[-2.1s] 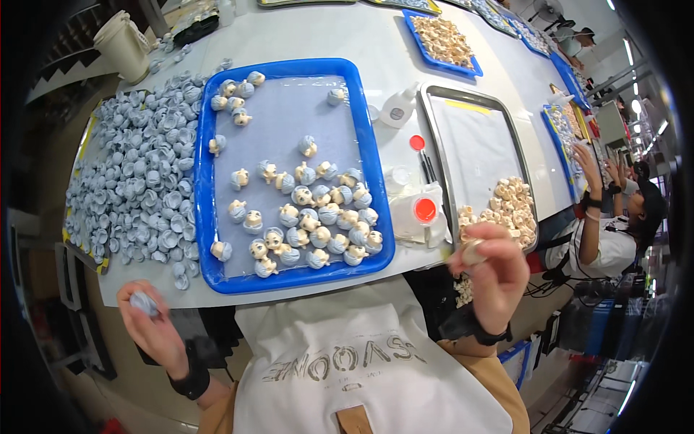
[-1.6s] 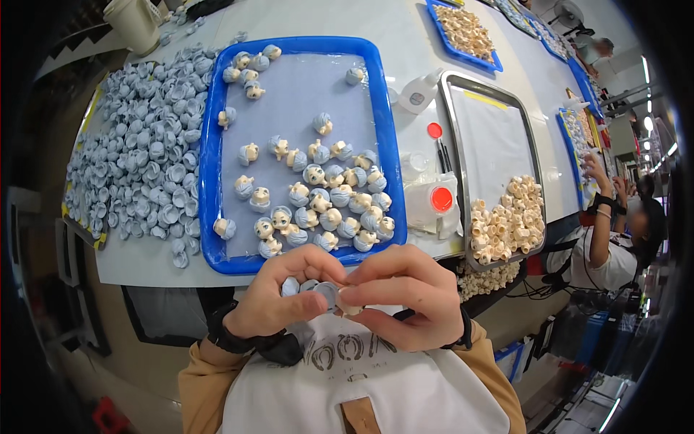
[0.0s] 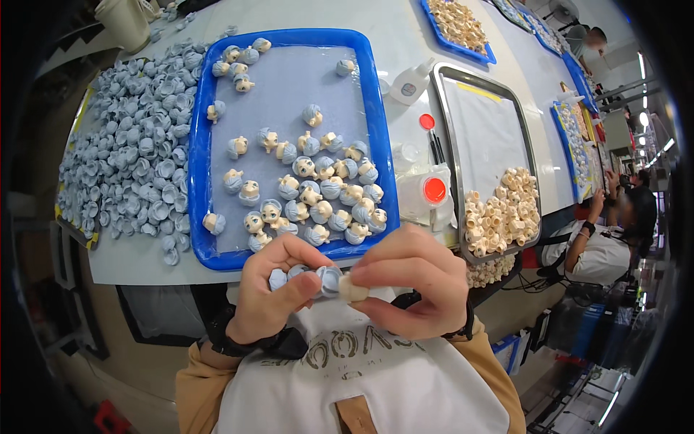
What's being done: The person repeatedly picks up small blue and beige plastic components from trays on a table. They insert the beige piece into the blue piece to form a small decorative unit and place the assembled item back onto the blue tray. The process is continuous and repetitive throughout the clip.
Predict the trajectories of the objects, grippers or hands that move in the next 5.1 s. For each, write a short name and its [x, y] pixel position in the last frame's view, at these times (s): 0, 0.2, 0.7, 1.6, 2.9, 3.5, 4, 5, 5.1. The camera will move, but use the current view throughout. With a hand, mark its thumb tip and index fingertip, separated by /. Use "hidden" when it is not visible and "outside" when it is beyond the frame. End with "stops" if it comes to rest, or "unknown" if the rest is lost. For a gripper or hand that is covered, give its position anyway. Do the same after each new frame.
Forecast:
beige doll head: [352, 288] [336, 283] [309, 297] hidden [378, 220] stops
beige doll head: hidden hidden hidden hidden [506, 181] [430, 227] [325, 280] [446, 200] [446, 200]
handful of blue plastic hair shells: [304, 279] [292, 281] [280, 291] [225, 276] [286, 298] [289, 295] [291, 283] [300, 273] [300, 273]
left hand: [316, 275]/[324, 263] [315, 282]/[317, 263] [295, 275]/[283, 229] [209, 274]/[233, 253] [304, 304]/[321, 285] [314, 293]/[328, 284] [317, 292]/[325, 268] [306, 277]/[325, 247] [306, 276]/[325, 247]
right hand: [364, 296]/[365, 274] [353, 299]/[345, 275] [329, 313]/[317, 276] [382, 222]/[376, 178] [511, 197]/[515, 181] [328, 309]/[310, 279] [333, 296]/[329, 272] [450, 211]/[456, 195] [449, 213]/[457, 197]

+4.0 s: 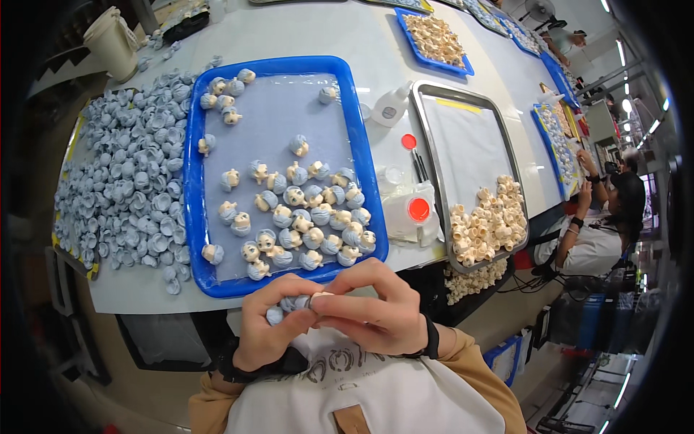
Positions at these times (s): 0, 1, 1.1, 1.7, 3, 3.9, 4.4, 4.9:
beige doll head: [320, 302] [431, 217] [431, 217] [321, 304] [348, 255] stops
beige doll head: hidden hidden hidden hidden [481, 195] hidden hidden [443, 206]
handful of blue plastic hair shells: [288, 307] [296, 297] [296, 297] [285, 308] [245, 294] [292, 320] [304, 326] [297, 310]
left hand: [313, 314]/[319, 291] [302, 301]/[318, 272] [302, 300]/[318, 271] [310, 312]/[312, 286] [262, 296]/[255, 259] [316, 323]/[322, 306] [296, 302]/[327, 298] [293, 316]/[312, 294]
right hand: [329, 317]/[323, 296] [435, 228]/[439, 213] [434, 230]/[439, 215] [329, 321]/[318, 293] [483, 199]/[486, 191] [335, 324]/[306, 304] [325, 319]/[315, 302] [440, 215]/[445, 195]

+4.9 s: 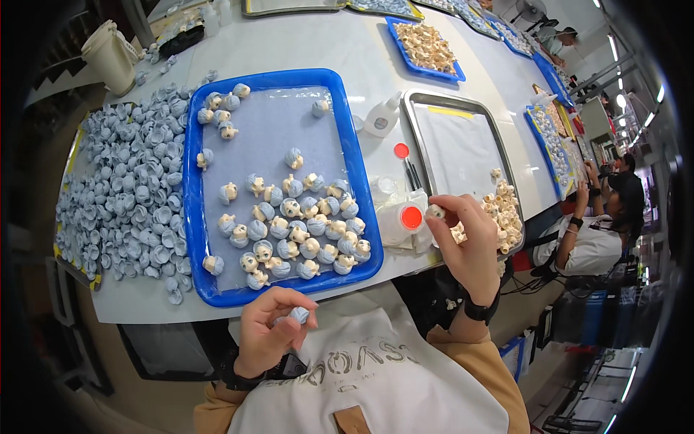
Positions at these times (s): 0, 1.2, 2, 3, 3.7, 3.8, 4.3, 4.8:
beige doll head: [435, 213] [353, 306] [316, 314] [319, 266] stops
beige doll head: hidden hidden hidden hidden hidden [331, 326] [434, 215] [425, 220]
handful of blue plastic hair shells: [295, 317] [303, 303] [313, 322] [288, 304] [299, 304] [300, 304] [308, 304] [298, 298]
left hand: [291, 322]/[310, 302] [300, 306]/[306, 282] [300, 302]/[304, 264] [287, 317]/[269, 265] [333, 347]/[355, 323] [325, 342]/[343, 324] [302, 313]/[301, 275] [293, 312]/[289, 275]
right hand: [433, 222]/[437, 201] [357, 321]/[363, 296] [317, 334]/[316, 301] [506, 178]/[506, 165] [348, 358]/[349, 341] [333, 341]/[336, 322] [437, 223]/[441, 205] [426, 229]/[430, 212]

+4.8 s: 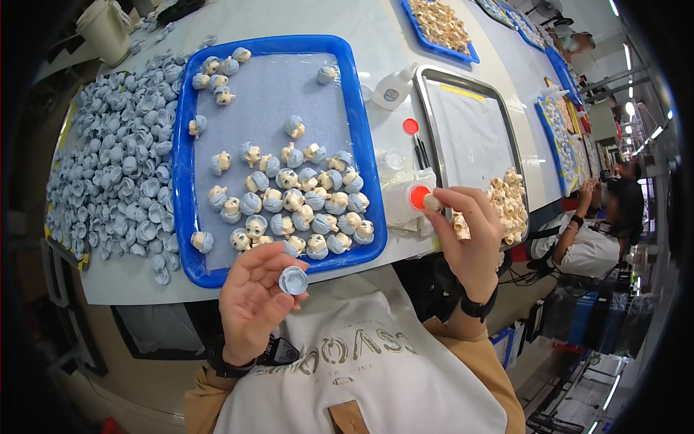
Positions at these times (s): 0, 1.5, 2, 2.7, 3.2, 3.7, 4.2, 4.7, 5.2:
beige doll head: [433, 202] [319, 301] [313, 288] [308, 276] [223, 261] [240, 223] stops
handful of blue plastic hair shells: [293, 281] [307, 299] [308, 286] [309, 284] [218, 266] hidden hidden hidden hidden
handful of blue plastic hair shells: hidden hidden hidden hidden hidden hidden hidden [160, 268] [137, 265]
left hand: [287, 297]/[284, 255] [304, 315]/[299, 285] [302, 296]/[303, 280] [293, 281]/[296, 276] [227, 276]/[220, 248] [203, 267]/[175, 234] [179, 262]/[134, 230] [177, 264]/[140, 248] [149, 256]/[135, 252]
right hand: [433, 212]/[440, 194] [319, 319]/[313, 281] [311, 301]/[312, 267] [304, 293]/[306, 259] [362, 302]/[406, 225] [397, 264]/[422, 216] [432, 244]/[451, 202] [414, 245]/[427, 205] [538, 174]/[541, 166]

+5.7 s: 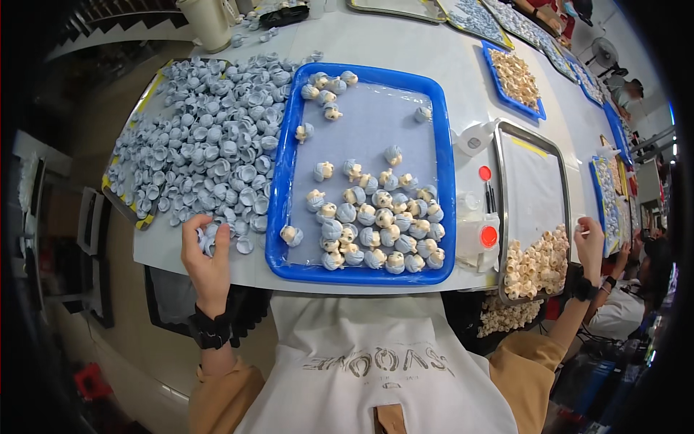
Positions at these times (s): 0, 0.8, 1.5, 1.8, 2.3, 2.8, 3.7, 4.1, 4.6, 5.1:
beige doll head: [580, 229] [486, 270] [419, 304] [379, 320] [500, 242] [494, 241] [391, 299] [386, 313] [290, 254] [316, 253]
handful of blue plastic hair shells: [208, 238] [218, 263] [354, 314] [360, 305] [342, 280] [319, 265] [351, 294] [351, 309] [264, 277] [325, 302]
left hand: [221, 227]/[209, 221] [226, 240]/[221, 246] [339, 283]/[364, 313] [358, 284]/[378, 297] [334, 272]/[352, 251] [298, 244]/[333, 237] [383, 304]/[382, 284] [382, 320]/[373, 313] [285, 264]/[282, 247] [326, 288]/[350, 277]
right hand: [580, 229]/[581, 221] [477, 286]/[485, 264] [364, 350]/[360, 324] [378, 328]/[379, 304] [501, 248]/[508, 232] [495, 246]/[502, 233] [392, 319]/[402, 279] [381, 327]/[390, 295] [514, 263]/[531, 234] [558, 226]/[559, 221]

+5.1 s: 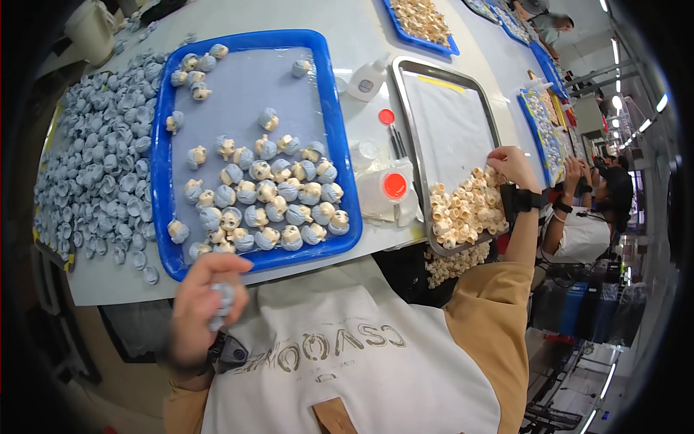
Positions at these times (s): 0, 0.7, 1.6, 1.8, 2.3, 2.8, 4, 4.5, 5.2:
beige doll head: [491, 166] [306, 295] [414, 218] [414, 188] [412, 192] [317, 296] [200, 262] [202, 252] [202, 252]
handful of blue plastic hair shells: [221, 303] [280, 295] [272, 285] [264, 281] [268, 282] [264, 295] [176, 297] [194, 291] [283, 296]
left hand: [214, 289]/[244, 268] [281, 295]/[301, 273] [264, 280]/[290, 265] [250, 270]/[278, 259] [280, 294]/[285, 257] [309, 318]/[297, 276] [204, 278]/[187, 256] [200, 298]/[188, 260] [282, 304]/[303, 283]
right hand: [492, 162]/[492, 157] [326, 296]/[301, 278] [408, 232]/[413, 203] [418, 194]/[417, 175] [416, 203]/[422, 186] [332, 307]/[323, 290] [300, 336]/[288, 251] [500, 168]/[500, 165] [354, 326]/[350, 278]

